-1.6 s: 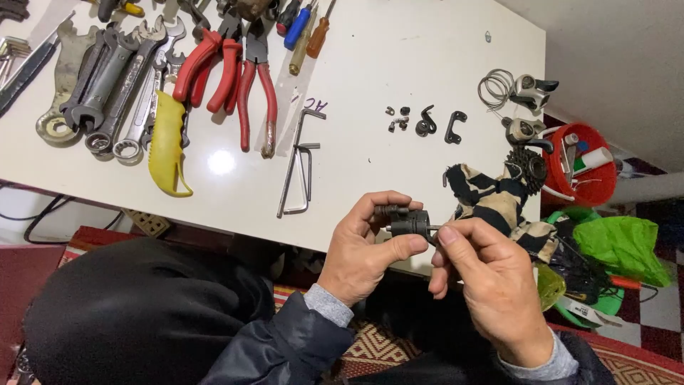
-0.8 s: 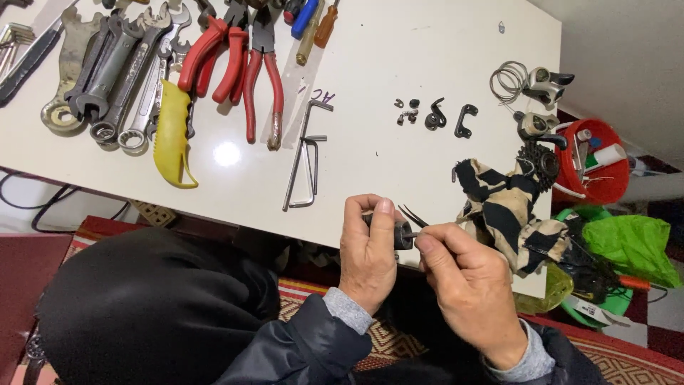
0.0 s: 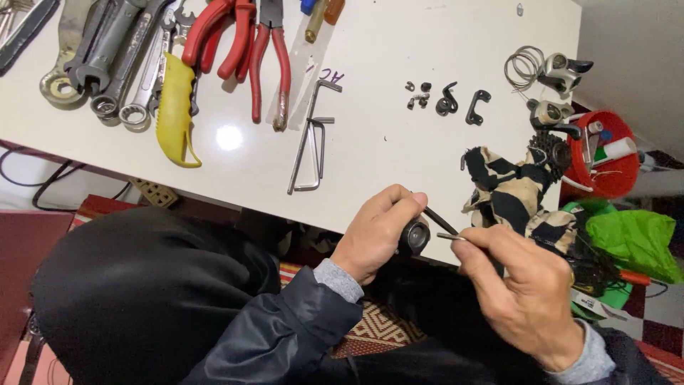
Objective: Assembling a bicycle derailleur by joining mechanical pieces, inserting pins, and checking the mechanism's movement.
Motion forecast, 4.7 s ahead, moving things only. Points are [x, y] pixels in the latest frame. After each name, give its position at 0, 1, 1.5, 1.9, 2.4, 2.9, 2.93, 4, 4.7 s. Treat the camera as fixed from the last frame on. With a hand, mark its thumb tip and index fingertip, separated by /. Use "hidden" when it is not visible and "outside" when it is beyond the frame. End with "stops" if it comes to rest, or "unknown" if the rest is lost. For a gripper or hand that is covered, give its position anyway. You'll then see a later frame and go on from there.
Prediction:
black cylindrical bicycle mechanism: [414, 236] [417, 250] [406, 223] [413, 212] [427, 217] [445, 211] [446, 210] [479, 190] [475, 190]
silver hex key: [452, 237] [437, 248] [489, 209] [440, 243] [447, 241] [480, 225] [481, 224] [509, 223] [505, 219]
left hand: [416, 198]/[418, 217] [422, 210]/[418, 234] [397, 192]/[411, 200] [396, 182]/[407, 186] [413, 189]/[410, 196] [452, 195]/[448, 182] [453, 195]/[450, 181] [478, 161]/[468, 166] [471, 166]/[463, 165]
right hand: [463, 246]/[457, 242] [439, 256]/[437, 250] [500, 218]/[487, 210] [412, 260]/[429, 213] [426, 252]/[435, 213] [464, 234]/[460, 197] [467, 232]/[462, 195] [490, 215]/[501, 200] [483, 208]/[498, 195]

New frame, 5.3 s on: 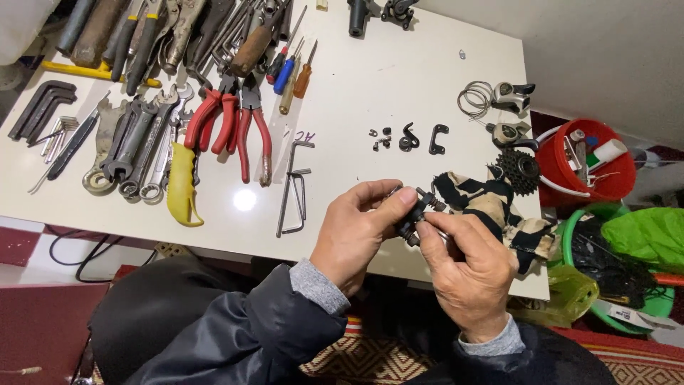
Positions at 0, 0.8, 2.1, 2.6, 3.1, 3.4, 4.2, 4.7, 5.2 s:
black cylindrical bicycle mechanism: [417, 214] [416, 202] [415, 201] [410, 208] [415, 224] [418, 227] [417, 287] [419, 255] [410, 250]
silver hex key: [441, 234] [451, 234] [444, 239] [453, 237] [444, 222] [443, 228] [432, 290] [461, 249] [435, 251]
left hand: [408, 197]/[403, 190] [431, 233]/[413, 178] [428, 230]/[409, 183] [419, 230]/[406, 179] [409, 244]/[416, 195] [412, 245]/[417, 199] [416, 325]/[434, 288] [425, 287]/[429, 243] [406, 263]/[405, 231]
right hand: [424, 228]/[428, 219] [432, 234]/[437, 218] [428, 229]/[432, 222] [458, 254]/[461, 230] [445, 234]/[442, 216] [441, 240]/[443, 221] [443, 296]/[427, 282] [472, 259]/[453, 237] [438, 264]/[438, 258]

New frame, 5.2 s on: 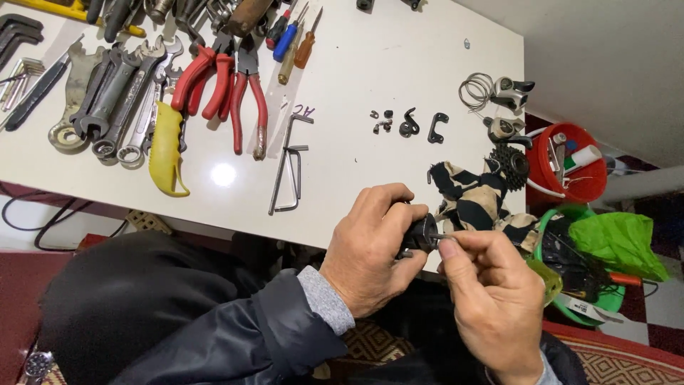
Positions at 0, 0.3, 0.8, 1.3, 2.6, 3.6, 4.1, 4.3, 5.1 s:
black cylindrical bicycle mechanism: [421, 235] [413, 247] [436, 260] [418, 239] [445, 277] [419, 243] [414, 245] [418, 294] [476, 203]
silver hex key: [442, 237] [442, 251] [468, 243] [445, 239] [484, 258] [451, 242] [447, 246] [437, 298] [441, 240]
left hand: [414, 248]/[419, 215] [418, 271]/[421, 230] [430, 296]/[444, 253] [416, 250]/[420, 218] [439, 314]/[457, 273] [415, 246]/[417, 224] [416, 261]/[417, 229] [403, 325]/[422, 298] [487, 222]/[487, 194]
right hand: [445, 252]/[444, 245] [446, 260]/[444, 254] [480, 254]/[472, 237] [453, 251]/[450, 243] [497, 271]/[490, 244] [452, 254]/[449, 247] [452, 258]/[449, 248] [454, 302]/[440, 285] [436, 265]/[444, 245]

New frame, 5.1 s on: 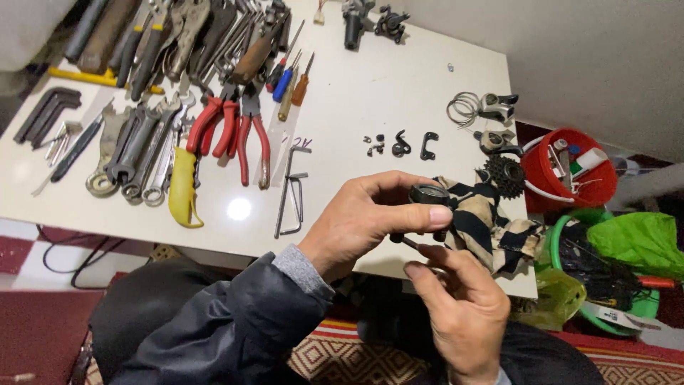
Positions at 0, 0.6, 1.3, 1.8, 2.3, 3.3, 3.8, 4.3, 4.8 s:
black cylindrical bicycle mechanism: [427, 205] [443, 202] [458, 205] [442, 191] [431, 178] [447, 188] stops
silver hex key: [417, 247] hidden hidden [465, 242] [460, 242] [459, 239] [449, 232] [457, 235] [456, 236]
left hand: [434, 220]/[440, 198] [457, 209]/[458, 190] [456, 224]/[467, 186] [435, 180]/[444, 187] [415, 157]/[430, 170] [430, 171]/[432, 199] [433, 180]/[439, 200] [431, 182]/[442, 197] [428, 178]/[439, 196]
right hand: [414, 271]/[420, 252] [444, 238]/[431, 227] [460, 236]/[451, 223] [449, 242]/[451, 219] [442, 244]/[447, 222] [436, 220]/[456, 209] [442, 216]/[455, 211] [441, 216]/[453, 212] [437, 221]/[446, 211]

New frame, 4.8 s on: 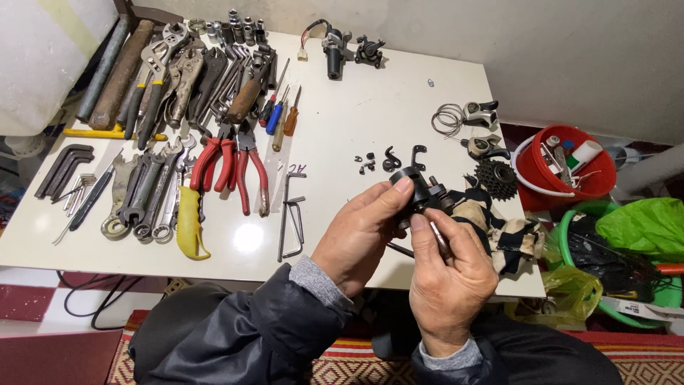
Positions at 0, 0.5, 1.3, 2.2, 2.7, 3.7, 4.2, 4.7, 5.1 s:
black cylindrical bicycle mechanism: [419, 195] [411, 196] [420, 200] [416, 193] [415, 193] [408, 191] [396, 216] [398, 222] [401, 235]
silver hex key: [438, 236] [436, 235] [438, 234] [440, 233] [435, 231] [429, 240] [443, 238] [420, 221] [418, 230]
left hand: [401, 184]/[416, 199] [393, 178]/[414, 191] [404, 191]/[413, 207] [395, 181]/[407, 202] [395, 179]/[408, 205] [400, 193]/[407, 179] [397, 235]/[395, 186] [394, 243]/[398, 194] [396, 257]/[403, 213]
right hand: [418, 224]/[427, 213] [416, 231]/[429, 214] [421, 225]/[427, 217] [424, 228]/[423, 216] [412, 221]/[424, 210] [412, 243]/[428, 222] [448, 249]/[434, 227] [432, 230]/[422, 214] [431, 236]/[418, 221]

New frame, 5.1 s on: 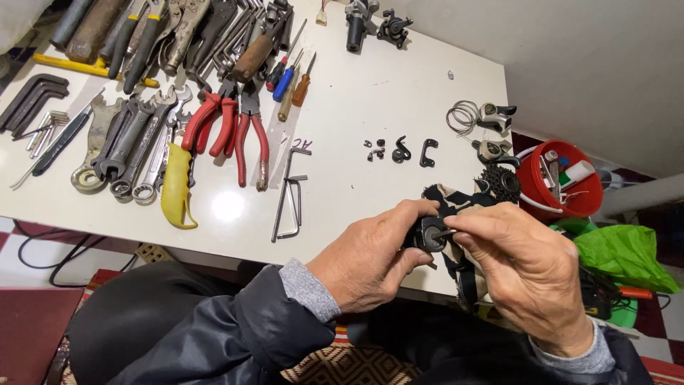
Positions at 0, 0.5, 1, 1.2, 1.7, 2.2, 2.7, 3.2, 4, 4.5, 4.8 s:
black cylindrical bicycle mechanism: [427, 234] [428, 246] [429, 249] [435, 253] [429, 243] [428, 252] [433, 270] [431, 258] [426, 267] [428, 276] [427, 254]
silver hex key: [448, 232] [447, 243] [450, 250] [453, 249] [439, 246] [448, 252] [446, 271] [444, 260] [446, 268] [445, 278] [437, 260]
left hand: [418, 256]/[435, 211] [420, 269]/[428, 229] [427, 273]/[439, 232] [436, 274]/[442, 234] [419, 256]/[425, 213] [427, 278]/[438, 234] [428, 295]/[443, 259] [423, 276]/[431, 229] [419, 294]/[437, 261] [422, 299]/[438, 263] [414, 270]/[424, 225]
right hand: [460, 240]/[450, 223] [456, 254]/[446, 231] [461, 258]/[453, 242] [464, 256]/[457, 241] [450, 250]/[445, 248] [459, 261]/[448, 245] [472, 272]/[451, 263] [455, 270]/[448, 255] [460, 279]/[448, 264] [466, 280]/[448, 269] [447, 268]/[442, 261]

